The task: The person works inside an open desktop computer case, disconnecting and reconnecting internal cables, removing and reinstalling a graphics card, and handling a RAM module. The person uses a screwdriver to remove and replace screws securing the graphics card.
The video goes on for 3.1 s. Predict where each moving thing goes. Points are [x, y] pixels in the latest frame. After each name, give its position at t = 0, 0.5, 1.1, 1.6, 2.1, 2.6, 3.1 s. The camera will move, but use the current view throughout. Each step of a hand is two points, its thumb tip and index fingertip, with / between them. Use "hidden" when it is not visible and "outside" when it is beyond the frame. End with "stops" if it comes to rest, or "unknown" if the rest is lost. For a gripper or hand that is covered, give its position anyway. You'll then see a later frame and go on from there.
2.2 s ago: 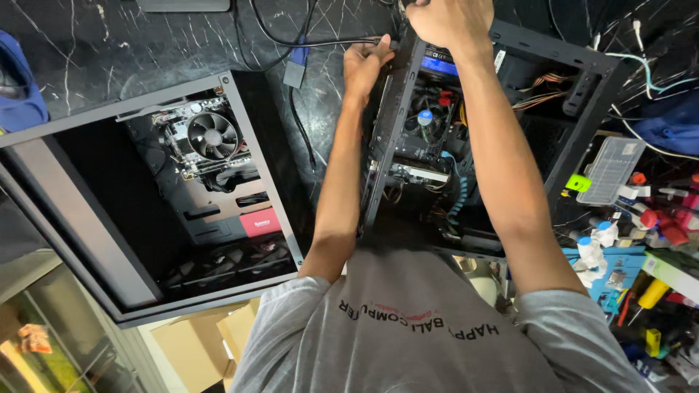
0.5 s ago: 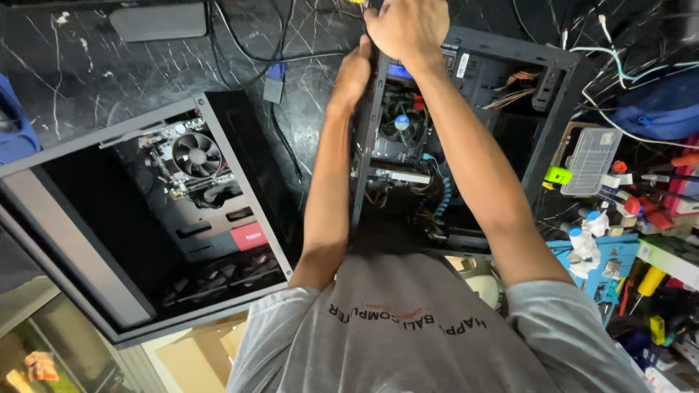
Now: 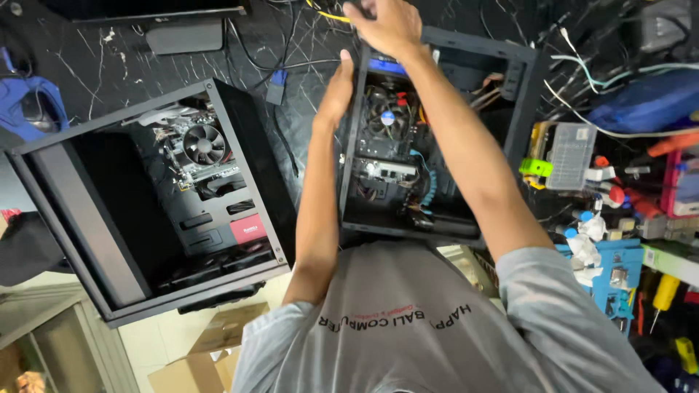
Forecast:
black video adapter cable with blue VGA plug: [274, 118] [274, 118] hidden hidden hidden [276, 134] [294, 117]
left hand: [349, 53]/[358, 61] [508, 175]/[493, 134] [535, 163]/[522, 132] [535, 163]/[524, 131] [536, 163]/[522, 130] [311, 155]/[300, 160] [336, 143]/[320, 143]

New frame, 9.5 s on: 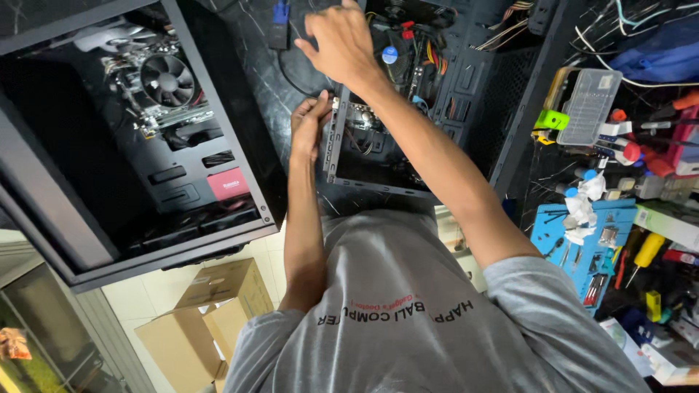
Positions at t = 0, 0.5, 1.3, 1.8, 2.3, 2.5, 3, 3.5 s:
left hand: [328, 92]/[330, 105] [322, 111]/[329, 109] [343, 123]/[346, 93] [346, 124]/[348, 110] [345, 122]/[345, 103] [347, 121]/[346, 108] [347, 125]/[345, 114] [346, 121]/[336, 95]
right hand: [288, 44]/[309, 37] [292, 43]/[295, 40] [479, 84]/[483, 84] [480, 86]/[485, 86] [478, 87]/[486, 86] [478, 86]/[486, 87] [478, 88]/[481, 89] [416, 128]/[410, 120]

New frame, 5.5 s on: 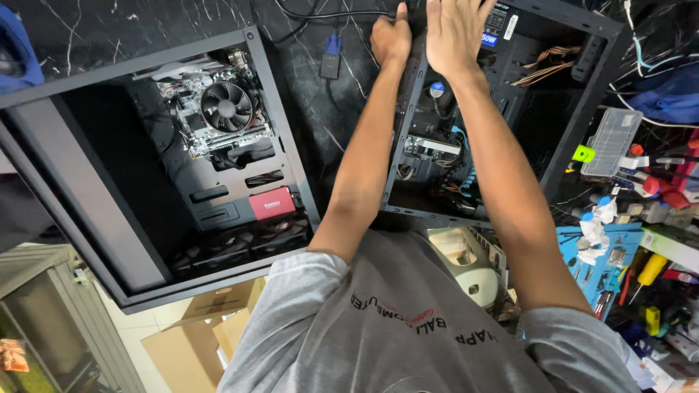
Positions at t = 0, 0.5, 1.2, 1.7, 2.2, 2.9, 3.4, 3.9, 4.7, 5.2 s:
black video adapter cable with blue VGA plug: [330, 90] [330, 90] [328, 90] [297, 90] [300, 82] stops
black power cord: [325, 15] [333, 13] hidden hidden hidden hidden hidden hidden hidden [351, 30]
left hand: outside/[403, 20] outside/[371, 28] [379, 112]/[368, 126] [338, 116]/[349, 126] [441, 149]/[443, 137] [447, 137]/[464, 116] [445, 128]/[463, 115] [448, 131]/[460, 111] [459, 124]/[445, 113] [452, 126]/[455, 117]

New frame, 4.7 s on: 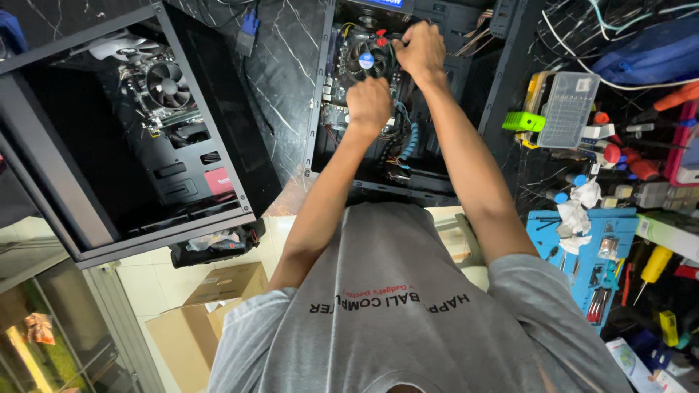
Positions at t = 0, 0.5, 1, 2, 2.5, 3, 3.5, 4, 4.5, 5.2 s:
RAM module: hidden hidden [437, 72] [551, 198] [546, 276] [551, 279] [582, 233] [600, 223] [609, 220] [613, 214]
green and black toothbrush: hidden hidden hidden [544, 275] [544, 275] [554, 281] [527, 249] [527, 232] [565, 227] [572, 223]
left hand: [394, 102]/[381, 92] [388, 104]/[391, 95] [386, 95]/[374, 90] [545, 212]/[540, 210] [555, 281]/[559, 276] [557, 283]/[556, 280] [572, 237]/[576, 229] [595, 225]/[597, 220] [606, 220]/[611, 215] [609, 216]/[613, 212]
right hand: [387, 40]/[398, 40] [388, 39]/[393, 42] [480, 82]/[479, 74] [542, 237]/[527, 234] [559, 285]/[573, 289] [569, 296]/[568, 294] [557, 294]/[546, 289] [554, 271]/[543, 269] [583, 264]/[572, 283] [606, 268]/[587, 261]

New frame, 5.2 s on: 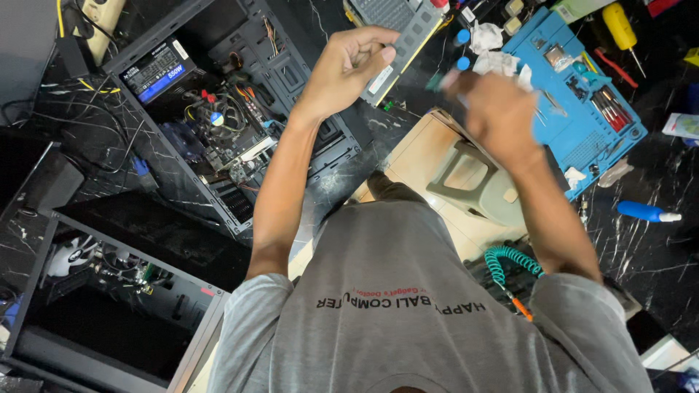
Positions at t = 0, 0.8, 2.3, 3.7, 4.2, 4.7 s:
RAM module: [402, 52] [400, 60] [409, 62] [405, 51] [420, 56] [425, 66]
green and black toothbrush: [439, 81] [464, 49] [459, 68] [440, 93] [434, 106] [428, 118]
left hand: [397, 58]/[406, 50] [395, 63]/[405, 55] [403, 66]/[412, 58] [406, 80]/[406, 82] [408, 89]/[401, 103] [411, 88]/[398, 103]
right hand: [471, 91]/[457, 100] [483, 58]/[484, 76] [490, 101]/[458, 91] [421, 113]/[436, 84] [446, 117]/[445, 112] [444, 126]/[443, 119]

